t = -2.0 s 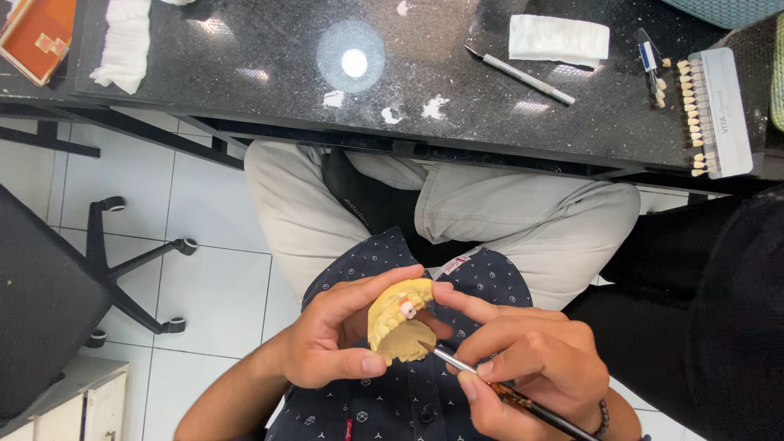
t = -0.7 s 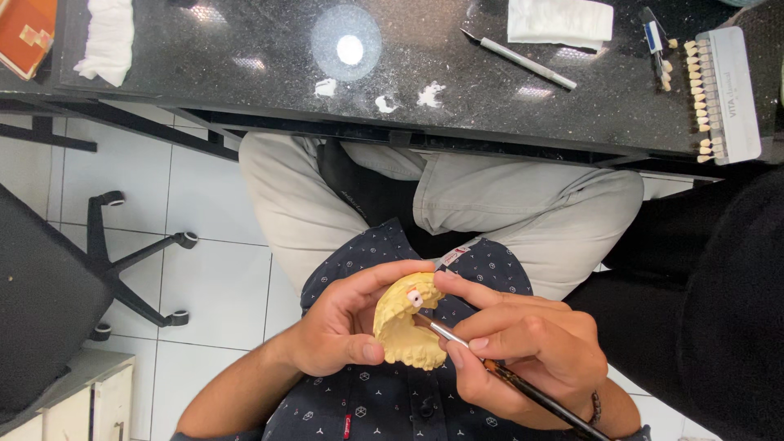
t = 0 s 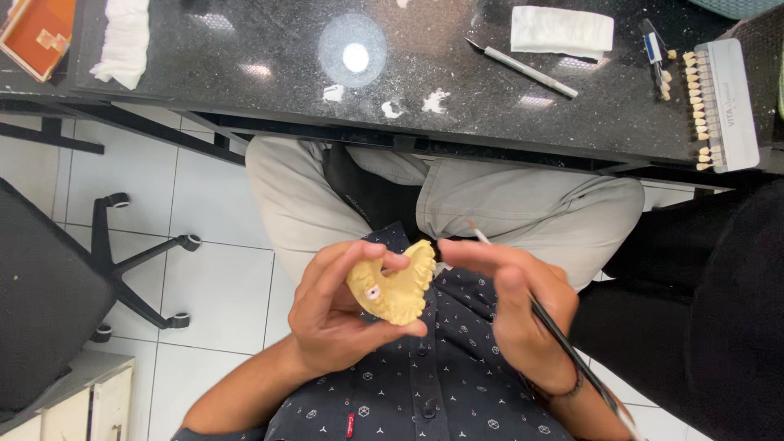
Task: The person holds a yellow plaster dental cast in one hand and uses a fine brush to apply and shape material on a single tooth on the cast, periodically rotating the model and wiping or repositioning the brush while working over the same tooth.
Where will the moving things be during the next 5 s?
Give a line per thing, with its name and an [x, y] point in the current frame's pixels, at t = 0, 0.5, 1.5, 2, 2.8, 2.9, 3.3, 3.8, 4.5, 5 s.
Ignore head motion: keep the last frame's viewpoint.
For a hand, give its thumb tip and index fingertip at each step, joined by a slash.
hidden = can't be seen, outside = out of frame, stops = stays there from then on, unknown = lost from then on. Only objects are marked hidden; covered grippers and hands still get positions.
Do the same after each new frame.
yellow plaster dental cast: [393, 285] [425, 291] [406, 284] [411, 291] [412, 295] [411, 295] [411, 295] [412, 296] [404, 300] [379, 263]
fine black-handled brush: [554, 331] [550, 297] [557, 381] [570, 382] [570, 382] [569, 382] [574, 386] [578, 387] [661, 338] outside
left hand: [420, 331]/[372, 245] [410, 339]/[393, 244] [403, 318]/[384, 275] [403, 335]/[388, 299] [404, 337]/[385, 310] [402, 337]/[386, 311] [402, 340]/[386, 311] [403, 340]/[386, 312] [399, 355]/[343, 262] [382, 318]/[319, 223]
right hand: [495, 277]/[465, 245] [443, 285]/[436, 252] [440, 327]/[446, 324] [444, 336]/[459, 333] [441, 337]/[455, 335] [442, 339]/[455, 337] [442, 341]/[457, 340] [444, 341]/[460, 341] [539, 299]/[556, 286] outside

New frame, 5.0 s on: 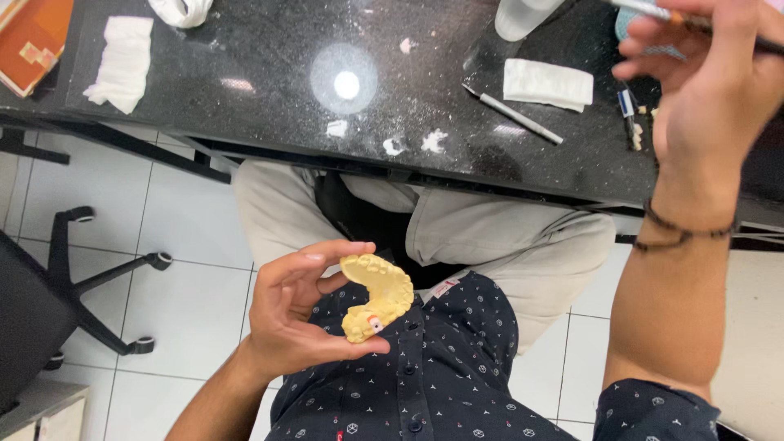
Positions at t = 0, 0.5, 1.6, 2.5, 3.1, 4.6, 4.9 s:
yellow plaster dental cast: [381, 295] [346, 270] [385, 328] [411, 349] stops
fine black-handled brush: [729, 32] outside [609, 414] [578, 428] [578, 439] [569, 440] outside
left hand: [381, 349]/[325, 257] [351, 323]/[280, 228] [393, 380]/[322, 311] [405, 397]/[388, 433] outside outside outside
right hand: [727, 20]/[680, 26] outside [496, 371]/[507, 363] [454, 384]/[469, 379] [451, 378]/[463, 372] [444, 377]/[460, 377] [446, 380]/[462, 380]

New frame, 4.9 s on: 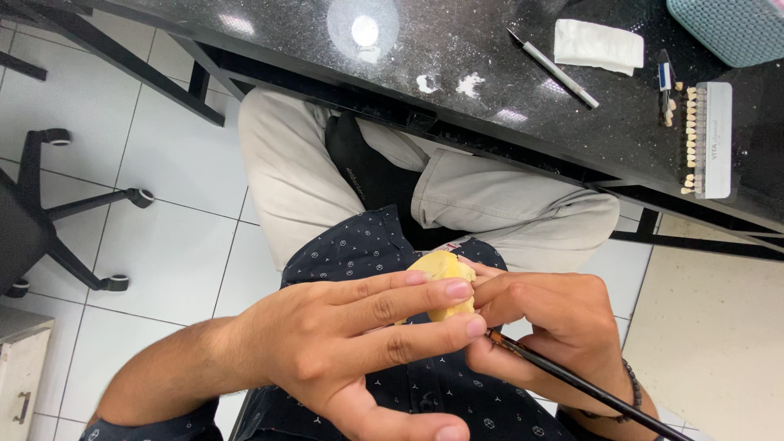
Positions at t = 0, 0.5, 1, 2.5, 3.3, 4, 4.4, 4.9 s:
yellow plaster dental cast: [440, 283] [440, 284] [426, 289] [426, 288] [428, 287] [424, 274] [424, 277] [429, 271]
fine black-handled brush: [588, 388] [585, 393] [590, 409] [589, 399] [586, 405] [539, 408] [544, 404] [614, 369]
left hand: [441, 399]/[472, 422] [433, 392]/[462, 421] [399, 342]/[372, 304] [409, 342]/[370, 252] [411, 352]/[366, 241] [414, 334]/[367, 244] [412, 338]/[375, 244] [409, 334]/[380, 195]
right hand: [462, 325]/[481, 324] [462, 326]/[484, 329] [473, 348]/[505, 348] [463, 348]/[494, 347] [469, 350]/[498, 349] [448, 350]/[472, 346] [449, 344]/[474, 346] [502, 319]/[529, 314]

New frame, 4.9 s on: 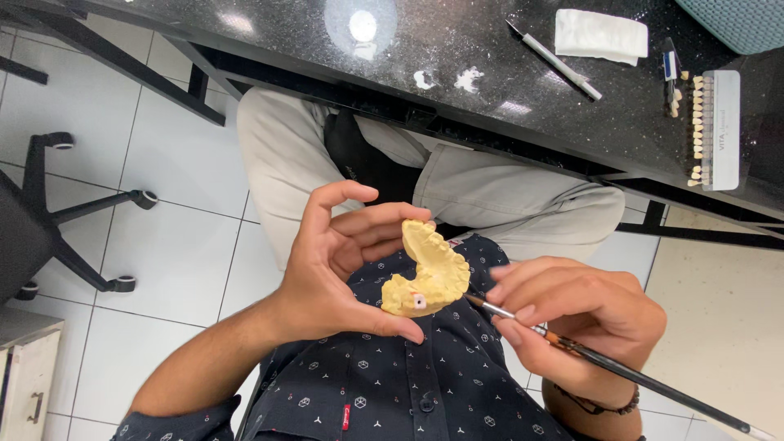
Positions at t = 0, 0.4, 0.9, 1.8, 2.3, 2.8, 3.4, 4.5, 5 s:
yellow plaster dental cast: [429, 271] [428, 276] [431, 281] [442, 280] [440, 285] [428, 293] [426, 297] [428, 278] [423, 266]
fine black-handled brush: [619, 369] [590, 368] [595, 364] [586, 371] [593, 378] [589, 396] [585, 380] [596, 401] [566, 381]
left hand: [410, 335]/[378, 195] [414, 338]/[376, 221] [422, 322]/[399, 293] [431, 346]/[431, 358] [417, 326]/[392, 329] [406, 355]/[360, 248] [408, 353]/[380, 272] [415, 344]/[362, 225] [421, 326]/[354, 240]
right hand: [504, 318]/[531, 313] [467, 323]/[490, 328] [472, 317]/[496, 326] [470, 317]/[486, 318] [478, 328]/[508, 336] [474, 348]/[478, 337] [467, 338]/[491, 343] [487, 347]/[505, 335] [469, 318]/[493, 318]

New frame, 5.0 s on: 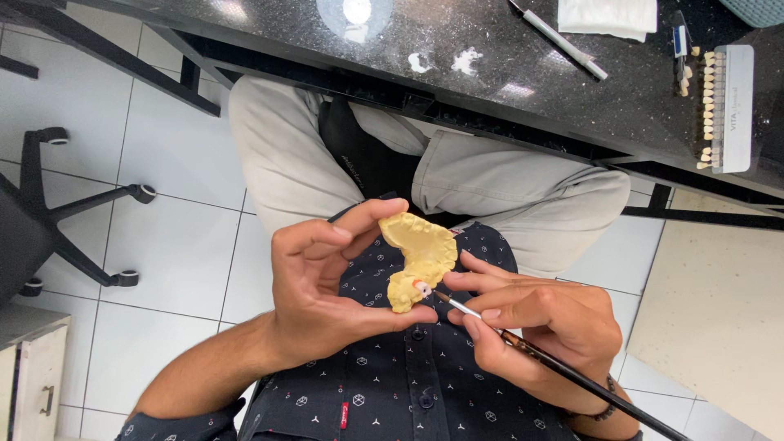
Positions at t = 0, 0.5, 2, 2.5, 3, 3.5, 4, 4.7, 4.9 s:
yellow plaster dental cast: [421, 258] [421, 260] [379, 219] [362, 197] [390, 207] [412, 244] [420, 277] [419, 282] [416, 284]
fine black-handled brush: [571, 375] [573, 373] outside outside [634, 86] [604, 343] [597, 394] [591, 402] [573, 414]
left hand: [421, 320]/[350, 233] [426, 317]/[348, 244] [370, 270]/[315, 179] [338, 220]/[314, 160] [380, 246]/[334, 165] [410, 309]/[337, 195] [425, 349]/[323, 247] [424, 355]/[324, 255] [420, 362]/[317, 253]
right hand: [470, 311]/[495, 311] [467, 309]/[487, 309] outside outside [608, 42]/[615, 45] [521, 309]/[531, 296] [485, 332]/[517, 334] [488, 343]/[520, 345] [487, 350]/[521, 348]

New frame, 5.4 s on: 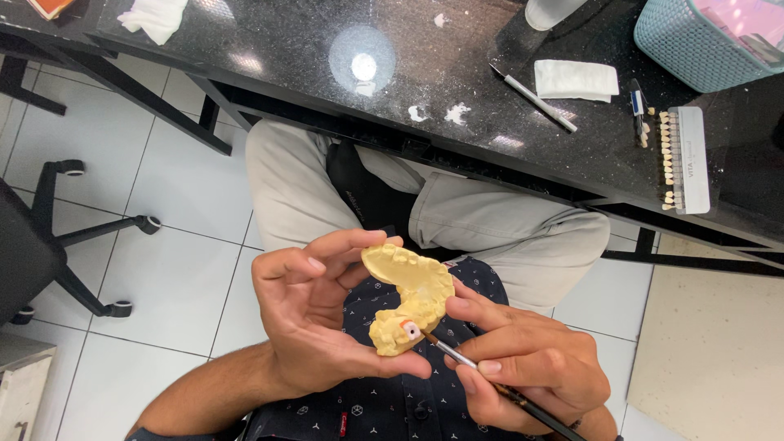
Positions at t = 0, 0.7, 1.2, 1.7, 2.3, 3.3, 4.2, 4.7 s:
yellow plaster dental cast: [412, 298] [414, 297] [414, 297] [412, 298] [412, 297] [390, 290] [394, 274] [413, 275]
fine black-handled brush: [548, 419] [546, 417] [535, 420] [513, 421] [505, 426] [530, 348] [516, 272] [545, 271]
left hand: [416, 372]/[324, 268] [411, 378]/[333, 261] [410, 378]/[331, 263] [410, 378]/[330, 266] [410, 379]/[327, 267] [424, 346]/[311, 306] [422, 296]/[389, 229] [407, 307]/[403, 243]
right hand: [466, 360]/[490, 357] [461, 359]/[490, 356] [460, 366]/[482, 359] [444, 366]/[476, 362] [437, 378]/[472, 367] [471, 297]/[456, 254] [416, 302]/[404, 266] [450, 273]/[437, 253]

